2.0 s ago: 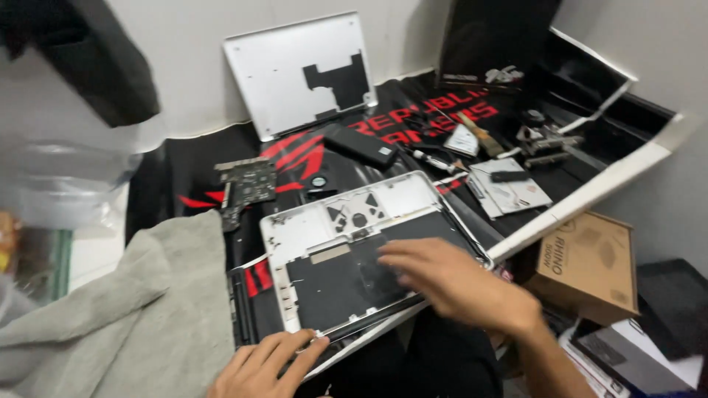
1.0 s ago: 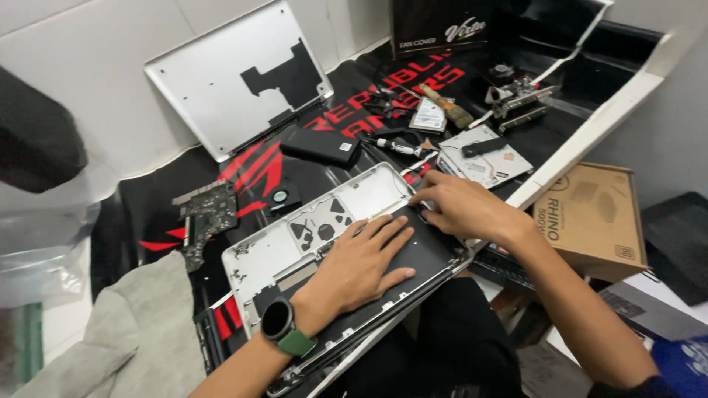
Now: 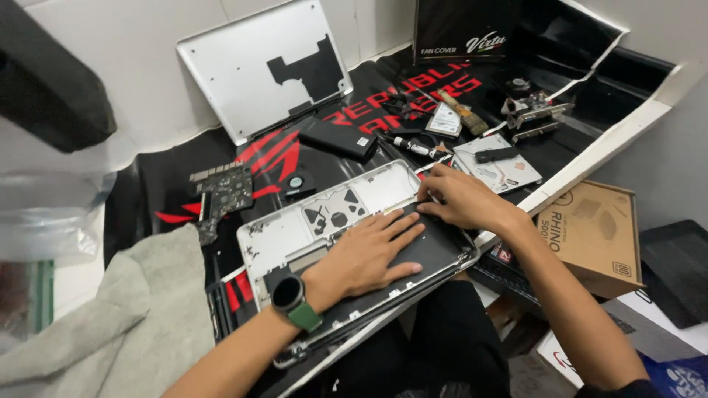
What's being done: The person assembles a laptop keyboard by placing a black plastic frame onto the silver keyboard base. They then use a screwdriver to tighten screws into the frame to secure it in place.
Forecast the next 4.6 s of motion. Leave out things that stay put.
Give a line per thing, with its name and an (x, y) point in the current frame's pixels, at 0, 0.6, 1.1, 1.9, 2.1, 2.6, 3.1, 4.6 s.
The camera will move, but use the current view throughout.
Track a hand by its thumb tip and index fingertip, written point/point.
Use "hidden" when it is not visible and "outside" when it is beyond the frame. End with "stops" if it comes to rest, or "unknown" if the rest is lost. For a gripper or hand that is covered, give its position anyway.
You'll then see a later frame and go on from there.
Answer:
black plastic keyboard backing sheet: (365, 265) (346, 283) (351, 273) (332, 281) (331, 277) (285, 236) (158, 144) (205, 193)
left hand: (421, 267)/(422, 225) (285, 278)/(280, 276) (290, 280)/(288, 262) (264, 277)/(271, 251) (260, 274)/(252, 246) (238, 255)/(229, 265) (115, 216)/(99, 255) (218, 247)/(219, 221)
right hand: (421, 208)/(424, 200) (376, 274)/(370, 222) (372, 278)/(366, 221) (326, 272)/(312, 230) (310, 267)/(299, 246) (297, 226)/(275, 181) (427, 159)/(431, 166) (423, 152)/(419, 138)

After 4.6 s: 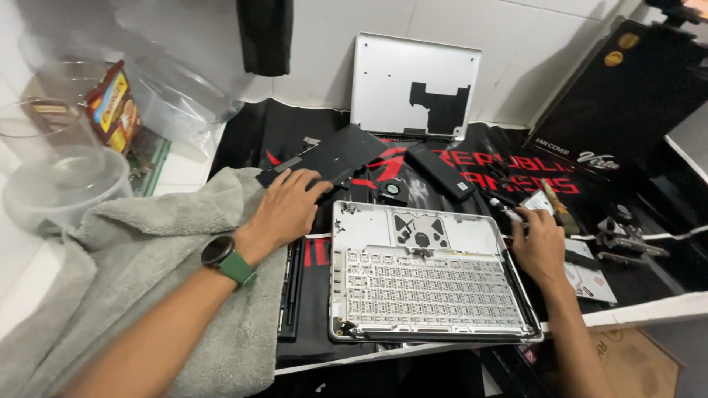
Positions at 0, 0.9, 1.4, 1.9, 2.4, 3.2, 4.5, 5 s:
left hand: (316, 206)/(327, 186) (302, 180)/(308, 160) (320, 206)/(320, 187) stops
right hand: (515, 222)/(518, 209) (542, 214)/(540, 201) (507, 224)/(508, 215) stops

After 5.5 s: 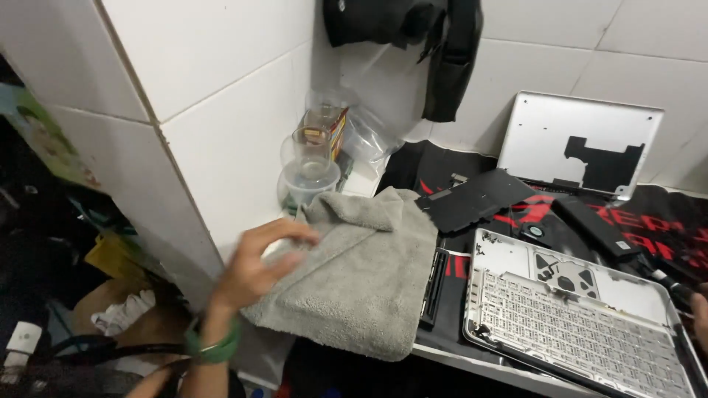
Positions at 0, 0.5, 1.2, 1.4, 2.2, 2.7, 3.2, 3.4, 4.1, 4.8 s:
left hand: (297, 259)/(316, 238) (495, 269)/(476, 275) (570, 263)/(565, 259) (549, 277)/(557, 268) (515, 278)/(510, 262) (515, 277)/(512, 262) (511, 276)/(512, 267) (511, 278)/(513, 267) (472, 212)/(473, 198) (386, 196)/(401, 187)

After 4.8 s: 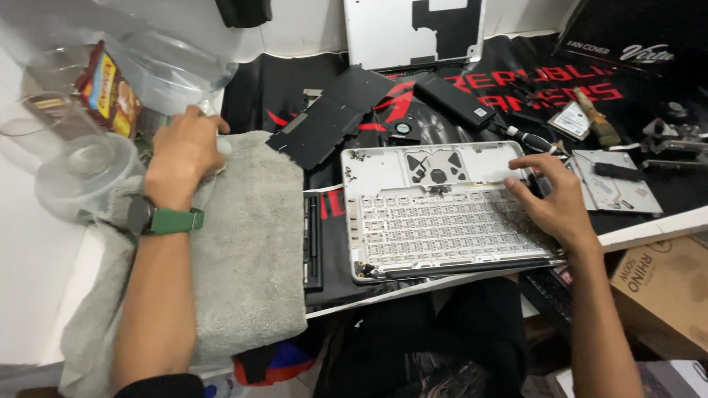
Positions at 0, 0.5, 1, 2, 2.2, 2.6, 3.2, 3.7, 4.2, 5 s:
silver laptop keyboard base: (447, 211) (447, 211) (441, 214) (433, 224) (431, 225) (435, 228) (446, 215) stops
black and white screwdriver: (529, 138) (529, 138) (529, 138) (529, 138) (529, 138) (517, 133) (495, 171) (460, 206) (498, 208) (496, 211)
left hand: (212, 156)/(230, 135) (386, 178)/(388, 166) (368, 171)/(370, 152) (366, 164)/(370, 155) (366, 165)/(370, 155) (367, 168)/(369, 156) (412, 201)/(409, 177) (420, 224)/(416, 221) (419, 241)/(422, 217) (415, 255)/(421, 231)
right hand: (506, 180)/(508, 167) (520, 172)/(521, 181) (535, 273)/(558, 224) (591, 216)/(585, 203) (596, 185)/(590, 176) (518, 142)/(521, 128) (503, 177)/(491, 159) (464, 215)/(456, 195) (502, 219)/(514, 202) (496, 220)/(509, 201)

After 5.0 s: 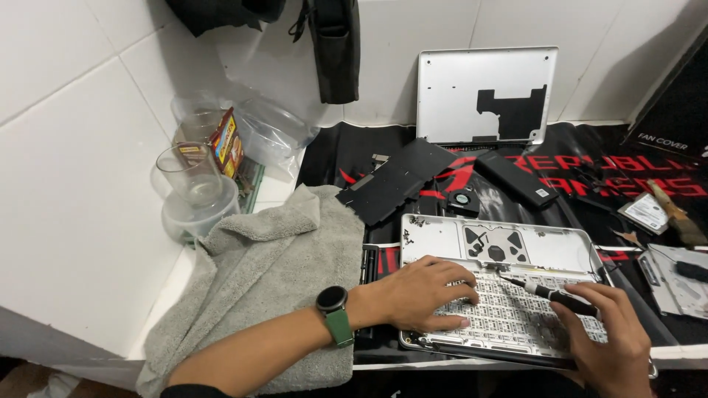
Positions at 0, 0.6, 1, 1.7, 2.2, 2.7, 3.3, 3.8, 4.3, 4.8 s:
black and white screwdriver: (555, 295) (556, 295) (585, 298) (621, 246) (614, 247) stops
left hand: (467, 326)/(473, 302) (465, 326)/(473, 302) (463, 325)/(471, 299) (530, 241)/(530, 235) (531, 236)/(534, 230) stops
right hand: (556, 305)/(571, 288) (556, 304)/(571, 287) (583, 305)/(606, 296) (615, 247)/(633, 238) (610, 248)/(624, 240) stops

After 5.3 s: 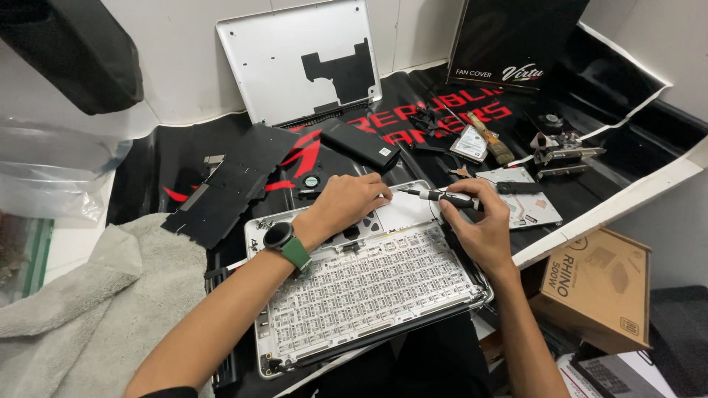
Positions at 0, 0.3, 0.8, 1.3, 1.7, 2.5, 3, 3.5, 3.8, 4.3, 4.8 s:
black and white screwdriver: (445, 197) (445, 196) (446, 196) (446, 197) (446, 197) (443, 198) (415, 258) (353, 281) (354, 283) (363, 287) (359, 281)
left hand: (386, 199)/(385, 195) (385, 199)/(384, 196) (386, 199)/(385, 195) (383, 198)/(380, 196) (373, 185)/(365, 186) (298, 260)/(297, 256) (294, 264)/(290, 247) (292, 259)/(292, 228) (293, 264)/(297, 231) (298, 259)/(299, 232) (291, 266)/(298, 232)
right hand: (442, 198)/(450, 187) (443, 198)/(451, 188) (443, 198)/(452, 188) (445, 198)/(453, 188) (446, 199)/(455, 189) (443, 201)/(448, 194) (405, 262)/(416, 248) (354, 291)/(356, 275) (354, 293)/(358, 281) (362, 289)/(363, 281) (358, 284)/(360, 272)

